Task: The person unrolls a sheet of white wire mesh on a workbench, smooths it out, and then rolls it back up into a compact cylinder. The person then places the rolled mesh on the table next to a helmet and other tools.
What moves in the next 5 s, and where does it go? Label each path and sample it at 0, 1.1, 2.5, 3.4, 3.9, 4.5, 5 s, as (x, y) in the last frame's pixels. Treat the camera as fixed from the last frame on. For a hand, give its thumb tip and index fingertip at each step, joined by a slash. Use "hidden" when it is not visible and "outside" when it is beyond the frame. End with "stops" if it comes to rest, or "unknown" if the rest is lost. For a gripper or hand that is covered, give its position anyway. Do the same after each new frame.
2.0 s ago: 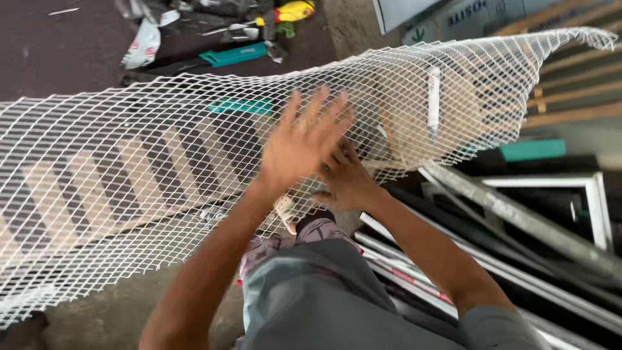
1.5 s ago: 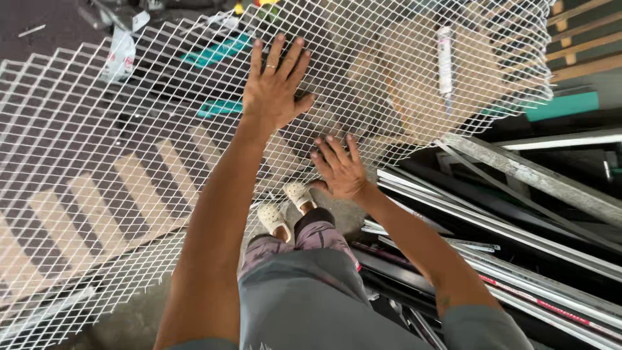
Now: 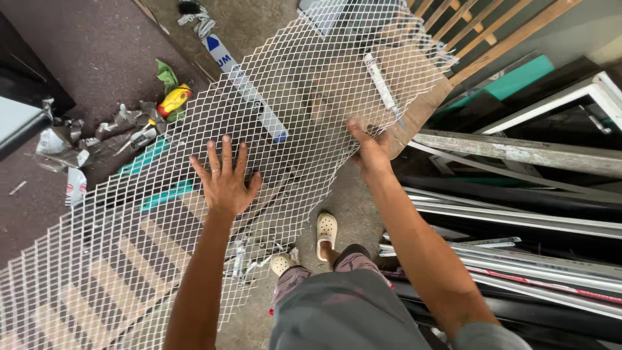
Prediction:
white wire mesh sheet: (238, 170) (232, 179) (217, 193) (229, 192) (252, 178) (237, 271) (223, 263)
left hand: (258, 173)/(243, 144) (259, 171)/(241, 142) (258, 171)/(242, 143) (242, 196)/(264, 148) (291, 75)/(236, 48) (190, 177)/(167, 184) (205, 166)/(196, 181)
right hand: (355, 129)/(368, 124) (349, 152)/(365, 139) (320, 192)/(319, 176) (327, 187)/(327, 165) (337, 188)/(330, 186) (346, 269)/(315, 236) (351, 195)/(354, 189)

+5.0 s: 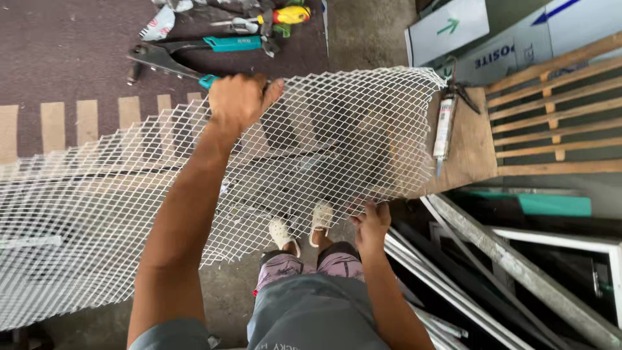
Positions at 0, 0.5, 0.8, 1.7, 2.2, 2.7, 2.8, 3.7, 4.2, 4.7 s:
white wire mesh sheet: (228, 180) (227, 169) (231, 188) (145, 199) (40, 293) outside outside outside outside (28, 266)
left hand: (282, 85)/(261, 94) (288, 83)/(269, 94) (286, 91)/(270, 109) (7, 238)/(13, 228) outside outside outside outside outside outside
right hand: (367, 201)/(371, 198) (328, 176)/(335, 168) (350, 189)/(347, 180) (255, 101)/(254, 109) (132, 165)/(138, 173) (70, 193)/(85, 199) (65, 199)/(76, 205) (88, 189)/(99, 191) (13, 158)/(14, 159) (7, 131)/(17, 138)

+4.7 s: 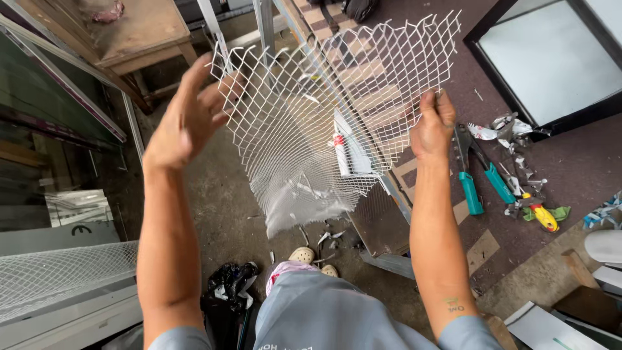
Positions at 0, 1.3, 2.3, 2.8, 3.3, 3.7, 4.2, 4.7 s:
white wire mesh sheet: (321, 122) (313, 119) (324, 122) (336, 128) (309, 128) (303, 129) (361, 108) (416, 136)
left hand: (208, 137)/(219, 76) (241, 137)/(257, 138) (250, 151)/(263, 130) (248, 157)/(278, 152) (227, 160)/(253, 151) (222, 102)/(234, 91) (287, 100)/(269, 10) (333, 96)/(335, 102)
right hand: (423, 96)/(421, 102) (389, 115)/(390, 114) (434, 70)/(432, 73) (436, 62)/(439, 56) (406, 154)/(417, 120) (387, 139)/(389, 131) (471, 134)/(470, 126) (492, 210)/(521, 163)

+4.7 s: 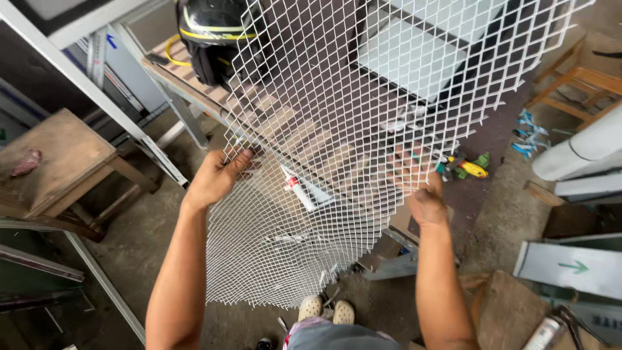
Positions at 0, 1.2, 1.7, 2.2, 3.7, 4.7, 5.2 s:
white wire mesh sheet: (330, 156) (440, 185) (395, 178) (370, 173) (338, 154) (348, 151) (350, 163)
left hand: (248, 154)/(254, 157) (279, 159)/(259, 118) (244, 188)/(242, 186) (261, 186)/(264, 186) (280, 145)/(282, 147) (265, 169)/(286, 166) (293, 175)/(301, 177)
right hand: (415, 185)/(418, 139) (543, 239)/(549, 237) (508, 192)/(512, 188) (249, 223)/(288, 194) (265, 210)/(283, 206) (283, 198)/(295, 203) (264, 195)/(290, 183)

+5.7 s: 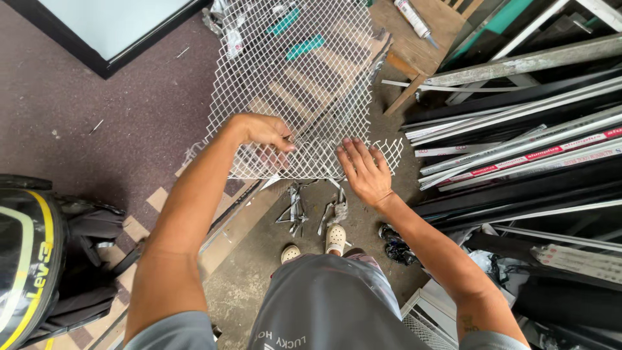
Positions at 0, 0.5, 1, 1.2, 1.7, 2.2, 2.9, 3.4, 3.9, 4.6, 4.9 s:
white wire mesh sheet: (292, 83) (304, 70) (290, 70) (281, 94) (286, 97) (285, 91) (284, 95) (286, 91) stops
left hand: (296, 148)/(292, 150) (244, 146)/(274, 129) (234, 175)/(240, 157) (243, 184)/(252, 163) (235, 179)/(258, 153) (270, 165)/(280, 147) (264, 183)/(276, 159) (280, 160)/(261, 154) (278, 158)/(256, 153) (258, 161)/(255, 130) (273, 185)/(262, 162)
right hand: (353, 163)/(343, 146) (361, 153)/(352, 128) (345, 178)/(329, 156) (348, 174)/(333, 152) (324, 172)/(308, 150) (322, 170)/(307, 148) (348, 179)/(333, 162) (342, 169)/(331, 150) (314, 170)/(298, 142) (320, 156)/(290, 134) (327, 159)/(308, 132)

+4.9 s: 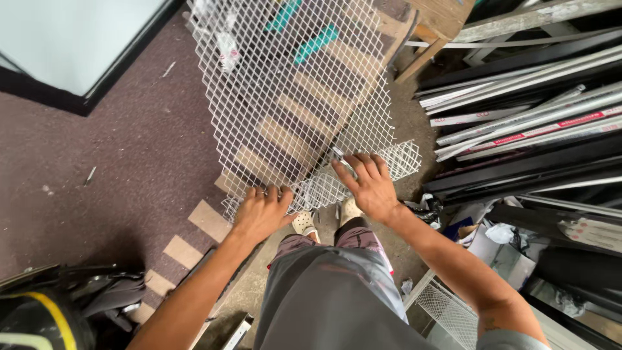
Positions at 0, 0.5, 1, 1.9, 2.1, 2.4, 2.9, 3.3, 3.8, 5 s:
white wire mesh sheet: (301, 107) (305, 107) (304, 101) (307, 83) (321, 79) (320, 80) (319, 84) (319, 78) (316, 68) (323, 42)
left hand: (295, 215)/(279, 192) (294, 195)/(279, 186) (291, 177)/(272, 172) (318, 191)/(299, 156) (348, 192)/(323, 161) (347, 181)/(320, 167) (336, 175)/(304, 161) (319, 149)/(288, 160) (324, 160)/(300, 123) (342, 127)/(309, 113)
right hand: (352, 186)/(330, 163) (359, 168)/(335, 158) (327, 185)/(320, 156) (364, 160)/(342, 145) (385, 159)/(364, 143) (388, 162)/(367, 139) (386, 155)/(361, 136) (381, 136)/(379, 113) (384, 127)/(373, 109) (392, 92)/(376, 83)

